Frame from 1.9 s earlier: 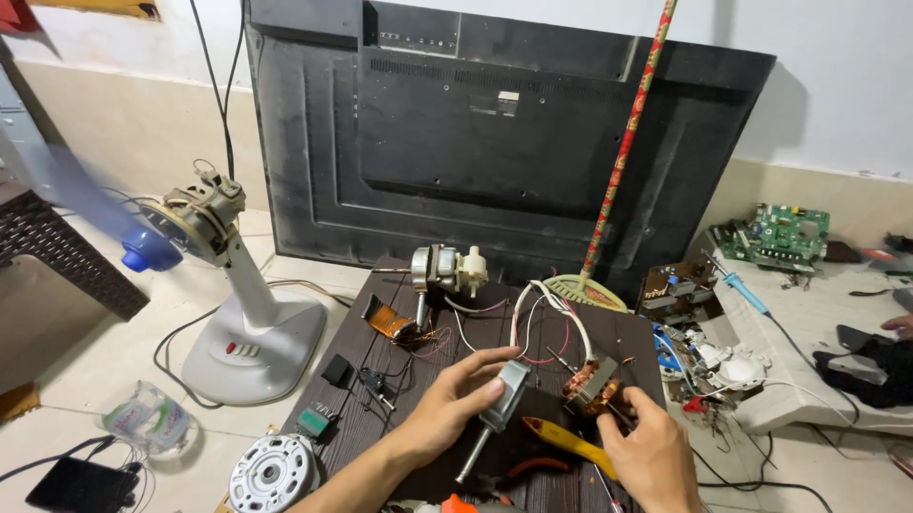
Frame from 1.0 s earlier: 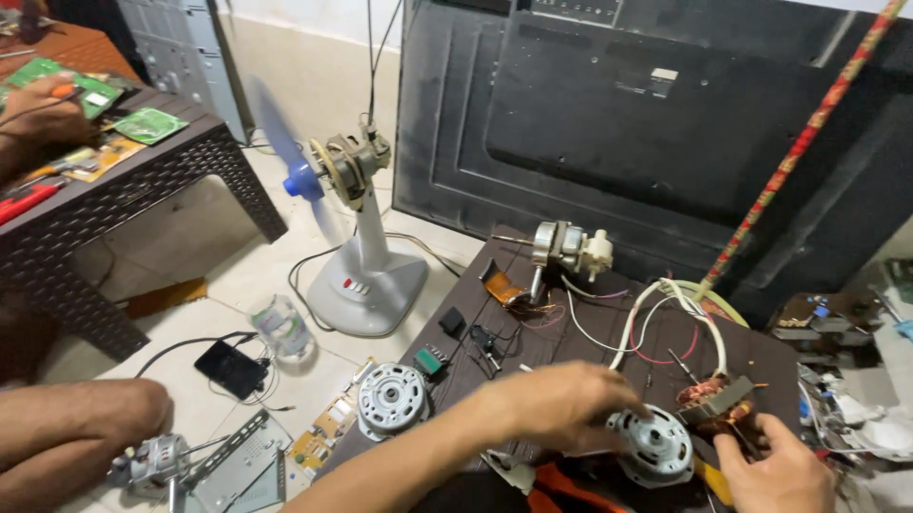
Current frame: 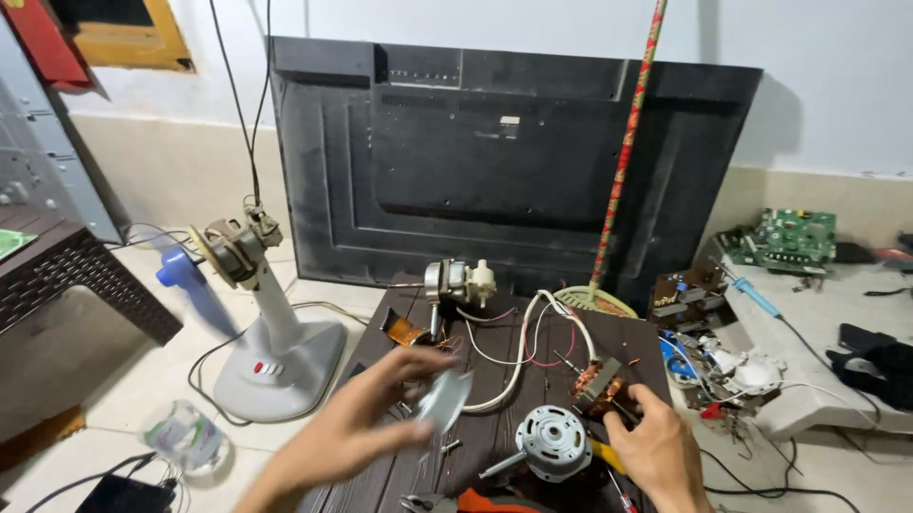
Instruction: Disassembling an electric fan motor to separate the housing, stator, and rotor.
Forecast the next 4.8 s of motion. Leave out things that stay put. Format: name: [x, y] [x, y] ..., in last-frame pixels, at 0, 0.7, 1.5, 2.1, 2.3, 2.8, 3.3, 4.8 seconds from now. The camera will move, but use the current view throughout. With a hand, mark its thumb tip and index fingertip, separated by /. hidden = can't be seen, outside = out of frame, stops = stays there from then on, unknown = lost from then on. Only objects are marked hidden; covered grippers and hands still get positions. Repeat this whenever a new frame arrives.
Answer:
round silver motor end cover: [444, 405] [522, 367] [496, 371] [497, 383] [500, 388] [486, 388] [504, 408] [480, 442]
copper-wound stator with wires: [599, 386] [603, 387] [604, 382] [593, 386] [588, 387] [578, 386] [595, 384] [495, 369]
metal rotor with shaft: [593, 383] [597, 384] [598, 378] [588, 384] [584, 384] [575, 383] [596, 388] [535, 449]
left hand: [438, 432]/[455, 367] [502, 353]/[520, 332] [492, 366]/[510, 331] [523, 414]/[520, 342] [531, 433]/[531, 358] [529, 420]/[509, 354] [549, 465]/[517, 369] [468, 375]/[501, 335]
right hand: [611, 419]/[628, 397] [615, 419]/[622, 405] [629, 422]/[629, 404] [606, 431]/[608, 402] [603, 428]/[605, 402] [585, 424]/[584, 407] [610, 436]/[605, 422] [553, 492]/[554, 470]

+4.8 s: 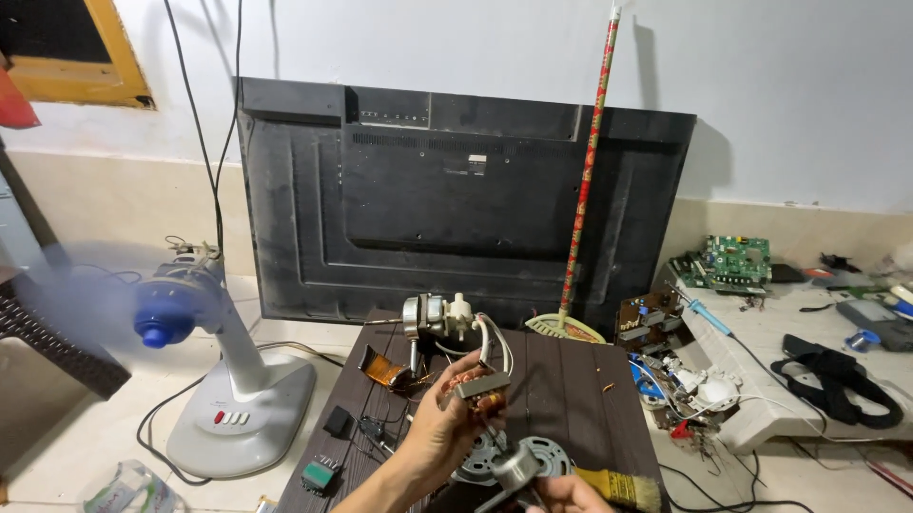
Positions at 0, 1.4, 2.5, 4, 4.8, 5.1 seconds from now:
copper-wound stator with wires: [479, 389] [473, 386] [493, 432] [497, 414] [510, 418] [509, 421]
metal rotor with shaft: [515, 469] [549, 411] [529, 419] [617, 385] [479, 412] [494, 419]
left hand: [455, 395]/[482, 356] [492, 422]/[474, 343] [506, 477]/[502, 386] [520, 449]/[502, 371] [516, 467]/[504, 397] [516, 462]/[504, 396]
right hand: [535, 511]/[534, 489] [543, 446]/[542, 415] [566, 431]/[570, 430] [644, 412]/[591, 373] [486, 449]/[469, 393] [515, 450]/[489, 397]

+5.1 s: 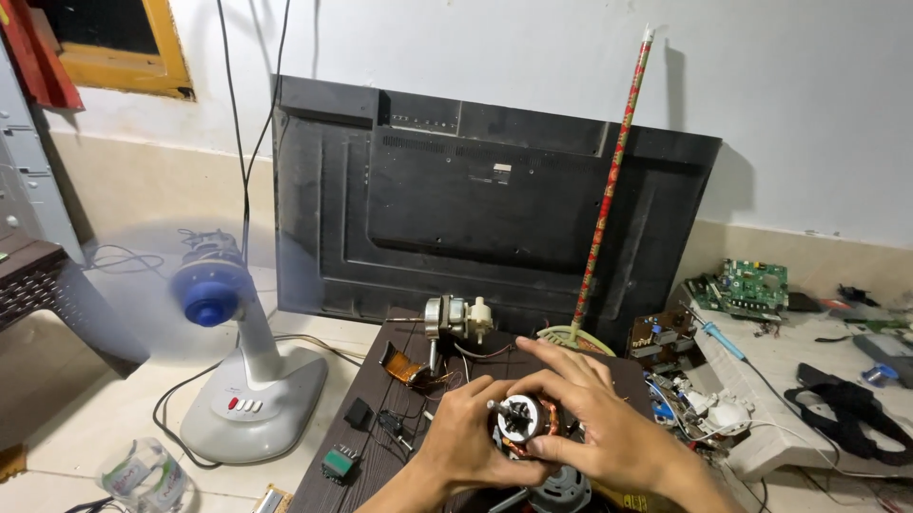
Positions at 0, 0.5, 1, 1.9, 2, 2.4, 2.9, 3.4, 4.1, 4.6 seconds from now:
copper-wound stator with wires: [534, 420] [530, 420] [541, 419] [558, 419] [562, 417] [556, 419] [559, 420] [564, 420] [568, 424] [564, 433]
metal rotor with shaft: [518, 418] [523, 415] [524, 413] [538, 413] [541, 410] [545, 415] [545, 415] [545, 415] [546, 416] [548, 428]
left hand: [540, 460]/[529, 396] [548, 454]/[529, 396] [554, 452]/[521, 370] [526, 396]/[524, 389] [523, 395]/[522, 385] [534, 413]/[533, 404] [532, 415]/[533, 407] [535, 419]/[533, 407] [540, 428]/[536, 408] [538, 442]/[536, 426]
right hand: [539, 449]/[514, 396] [554, 466]/[544, 377] [560, 481]/[539, 376] [554, 469]/[554, 388] [554, 467]/[557, 385] [550, 476]/[558, 384] [552, 473]/[557, 389] [552, 471]/[561, 388] [554, 477]/[564, 391] [555, 484]/[561, 398]

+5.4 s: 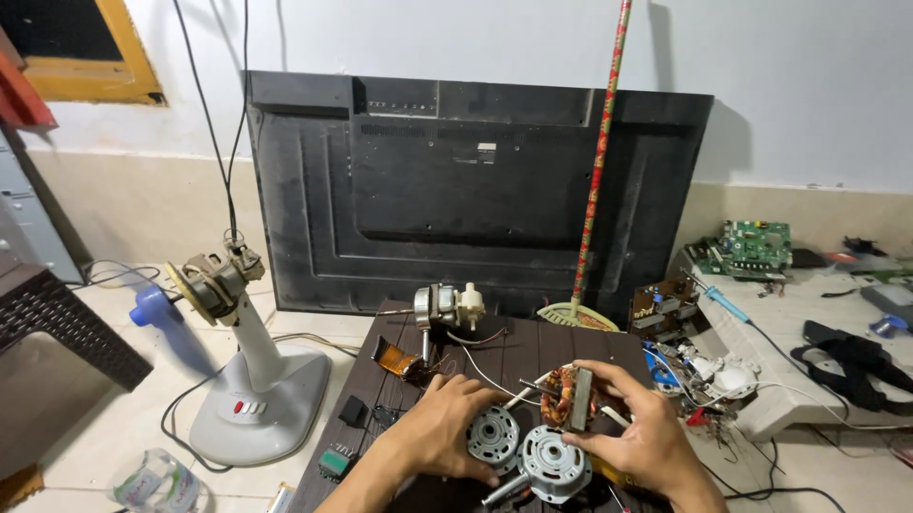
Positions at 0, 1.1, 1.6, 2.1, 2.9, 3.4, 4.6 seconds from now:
silver motor housing cover with post: [553, 462] [553, 462] [553, 462] [562, 459] [505, 390] [523, 420] [548, 419]
round silver motor end cover: [492, 436] [520, 392] [509, 409] [502, 419] [491, 434] stops
copper-wound stator with wires: [571, 398] [566, 413] [585, 386] [587, 381] [557, 410] [542, 425] [580, 428]
metal rotor with shaft: [558, 395] [553, 409] [574, 381] [577, 375] [541, 400] hidden hidden
left hand: [487, 490]/[503, 397] [518, 435]/[514, 353] [508, 446]/[517, 371] [555, 492]/[549, 416] [488, 349]/[499, 386] [522, 386]/[521, 390] [544, 472]/[543, 379]
right hand: [571, 448]/[574, 367] [564, 461]/[563, 377] [574, 424]/[597, 354] [570, 414]/[604, 351] [556, 434]/[579, 374] [552, 436]/[556, 382] [560, 474]/[559, 381]

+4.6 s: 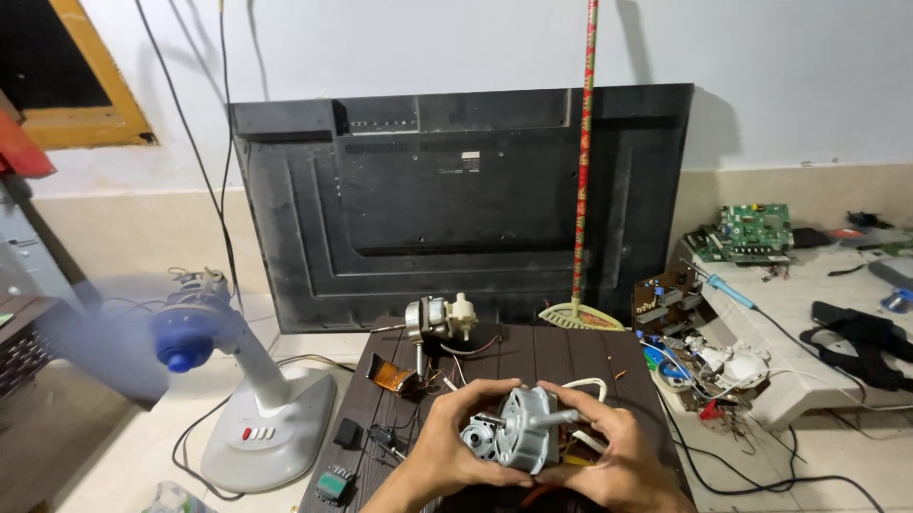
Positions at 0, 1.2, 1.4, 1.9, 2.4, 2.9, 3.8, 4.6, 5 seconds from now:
silver motor housing cover with post: [525, 429] [494, 403] [487, 397] [476, 398] [477, 397] [485, 397] [481, 402] [465, 397] [462, 397]
copper-wound stator with wires: [562, 435] [531, 413] [520, 408] [504, 405] [499, 404] [508, 408] [506, 412] [503, 394] [500, 395]
metal rotor with shaft: hidden [470, 394] [466, 392] [462, 397] [454, 398] [461, 396] [456, 403] [443, 402] [449, 404]
left hand: [525, 483]/[522, 387] [501, 420]/[494, 383] [488, 406]/[500, 379] [503, 421]/[518, 395] [470, 398]/[509, 403] [490, 407]/[502, 377] [498, 413]/[518, 403] [506, 426]/[461, 356] [504, 425]/[467, 356]
right hand: [546, 483]/[540, 387] [521, 451]/[538, 366] [504, 441]/[535, 366] [518, 443]/[511, 376] [510, 435]/[493, 373] [519, 441]/[508, 368] [512, 443]/[501, 373] [552, 408]/[556, 373] [550, 398]/[542, 386]

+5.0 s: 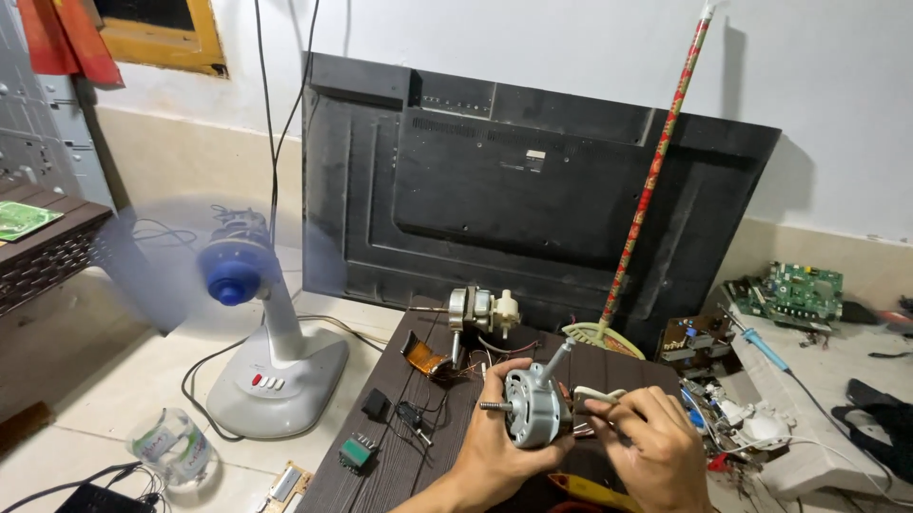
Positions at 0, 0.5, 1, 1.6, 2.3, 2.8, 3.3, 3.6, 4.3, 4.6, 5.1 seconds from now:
silver motor housing cover with post: [532, 406] [529, 407] [520, 401] [515, 392] [509, 392] [515, 395] [463, 359] [465, 365] [461, 364] [478, 372] [503, 375]
round silver motor end cover: [570, 472] [570, 472] [570, 472] [570, 472] [570, 472] [570, 472] [570, 472] [547, 467] [628, 503] [695, 473] outside
copper-wound stator with wires: [564, 412] [562, 412] [546, 404] [540, 397] [535, 396] [546, 408] [492, 369] [495, 377] [491, 376] [506, 394] [527, 393]
metal rotor with shaft: [498, 406] [494, 405] [563, 414] [566, 410] [569, 416] [579, 423] [522, 353] [523, 360] [524, 362] [539, 383] [558, 412]
left hand: [564, 445]/[531, 363] [563, 446]/[531, 366] [554, 439]/[530, 367] [549, 424]/[525, 360] [538, 412]/[535, 404] [543, 416]/[551, 409] [484, 353]/[497, 344] [484, 357]/[502, 351] [481, 359]/[498, 362] [506, 374]/[517, 382] [532, 390]/[527, 396]
right hand: [600, 425]/[595, 411] [594, 426]/[597, 419] [597, 425]/[595, 417] [608, 429]/[615, 421] [632, 385]/[622, 338] [567, 334]/[583, 324] [626, 378]/[620, 383] [547, 485]/[525, 456] [615, 473]/[577, 436] [721, 467]/[643, 408] outside/[675, 457]

